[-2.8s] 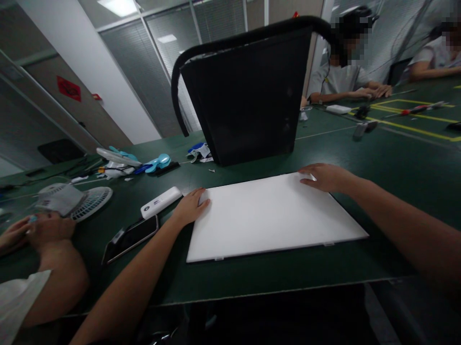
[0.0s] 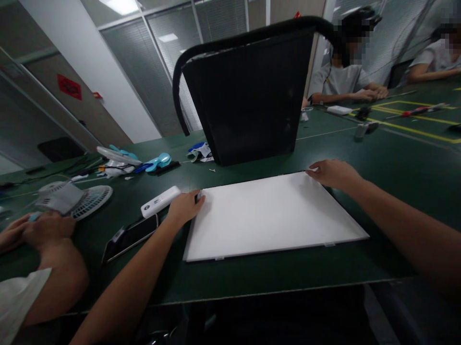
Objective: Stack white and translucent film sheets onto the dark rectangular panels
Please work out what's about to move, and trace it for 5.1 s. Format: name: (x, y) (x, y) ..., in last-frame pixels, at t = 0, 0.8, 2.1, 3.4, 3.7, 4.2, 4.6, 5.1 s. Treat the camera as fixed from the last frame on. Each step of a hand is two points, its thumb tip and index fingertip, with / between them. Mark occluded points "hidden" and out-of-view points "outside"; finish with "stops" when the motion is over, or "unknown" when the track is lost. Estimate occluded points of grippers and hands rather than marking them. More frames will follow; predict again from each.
dark panel covered with white film: (269, 215) (269, 216) (270, 215) (270, 214) (270, 214) (271, 214) (269, 214) (290, 213)
left hand: (203, 196)/(199, 193) (204, 198)/(201, 194) (203, 196)/(200, 197) (207, 198)/(202, 208) (206, 197)/(202, 206) (200, 194)/(199, 203) unknown

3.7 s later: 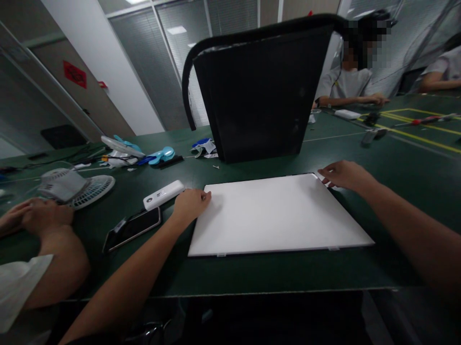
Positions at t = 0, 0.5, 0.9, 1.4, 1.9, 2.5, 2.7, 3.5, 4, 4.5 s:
dark panel covered with white film: (273, 214) (274, 214) (273, 214) (295, 214) (303, 218) (320, 212) (339, 206) (375, 189) (375, 183) (381, 186)
right hand: (317, 173)/(324, 178) (283, 222)/(291, 217) (266, 256)/(274, 250) (263, 274)/(253, 244) (243, 270)/(215, 240) (253, 256)/(233, 230) (270, 236)/(251, 215) (313, 193)/(300, 180) (347, 195)/(355, 190) (354, 197)/(356, 202)

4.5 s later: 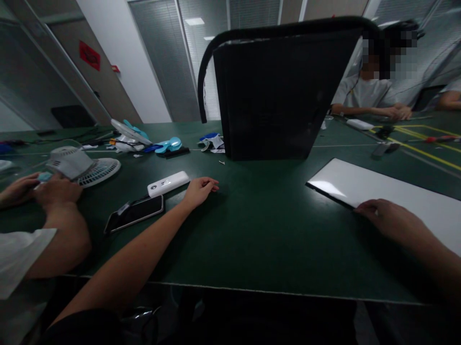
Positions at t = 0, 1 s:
dark panel covered with white film: (389, 199) (381, 193)
right hand: (360, 208)/(360, 213) (369, 208)/(345, 202)

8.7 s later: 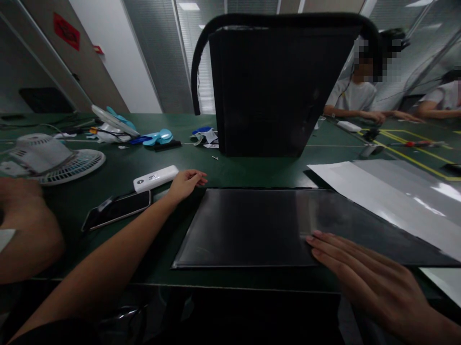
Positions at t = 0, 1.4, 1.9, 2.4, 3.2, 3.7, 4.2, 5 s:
dark rectangular panel: (288, 227) (261, 209) (257, 204) (258, 207) (258, 204) stops
left hand: (205, 174)/(206, 177) (216, 190)/(215, 178) (212, 182)/(210, 174) (211, 180)/(210, 175) (219, 198)/(214, 176) (209, 185)/(197, 172) (212, 192)/(199, 172) (212, 190)/(201, 173)
right hand: (335, 266)/(311, 250) (283, 222)/(274, 206) (295, 186)/(299, 172) (298, 183)/(297, 174) (274, 226)/(261, 199) (305, 180)/(314, 169) (299, 190)/(316, 174) (324, 178)/(343, 175)

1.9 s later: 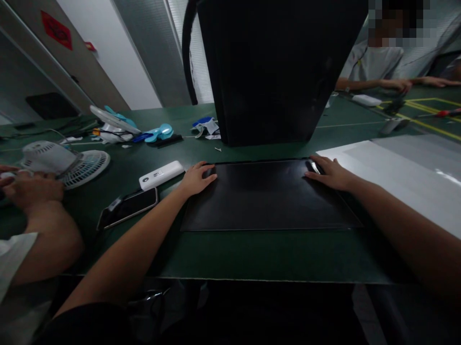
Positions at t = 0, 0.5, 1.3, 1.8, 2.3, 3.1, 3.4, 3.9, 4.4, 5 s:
left hand: (216, 175)/(214, 166) (215, 173)/(214, 168) (225, 191)/(217, 169) (213, 178)/(201, 166) (217, 185)/(203, 166) (217, 183)/(204, 167) (218, 182)/(204, 168) (214, 177)/(201, 172) (217, 182)/(206, 169) (213, 173)/(206, 161)
right hand: (305, 173)/(309, 158) (308, 170)/(307, 160) (284, 217)/(269, 189) (316, 166)/(326, 153) (310, 178)/(329, 159) (338, 162)/(360, 157) (338, 162)/(351, 163) (342, 164)/(357, 155) (341, 161)/(358, 158) (313, 163)/(319, 153)

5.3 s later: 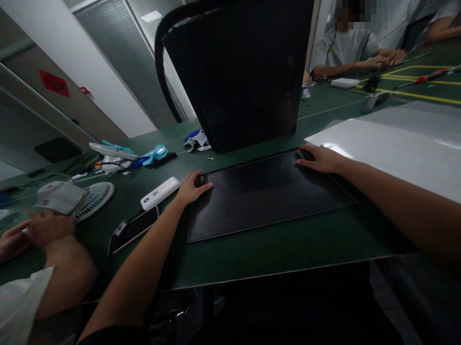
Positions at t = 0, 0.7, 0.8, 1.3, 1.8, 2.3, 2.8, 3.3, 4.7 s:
translucent film sheet: (395, 157) (395, 157) (395, 157) (395, 157) (397, 156) (374, 149) (298, 162) (269, 183) (262, 198)
left hand: (210, 184)/(202, 172) (212, 186)/(206, 177) (213, 186)/(207, 177) (212, 184)/(207, 176) (211, 189)/(208, 175) (212, 187)/(206, 177) (207, 179)/(208, 177) (215, 186)/(210, 179) (209, 187)/(200, 183)
right hand: (296, 161)/(297, 148) (293, 165)/(292, 150) (293, 165)/(294, 149) (291, 162)/(295, 152) (330, 142)/(354, 135) (331, 136)/(349, 132) (298, 155)/(291, 152) (286, 175)/(274, 164) (329, 148)/(348, 138)

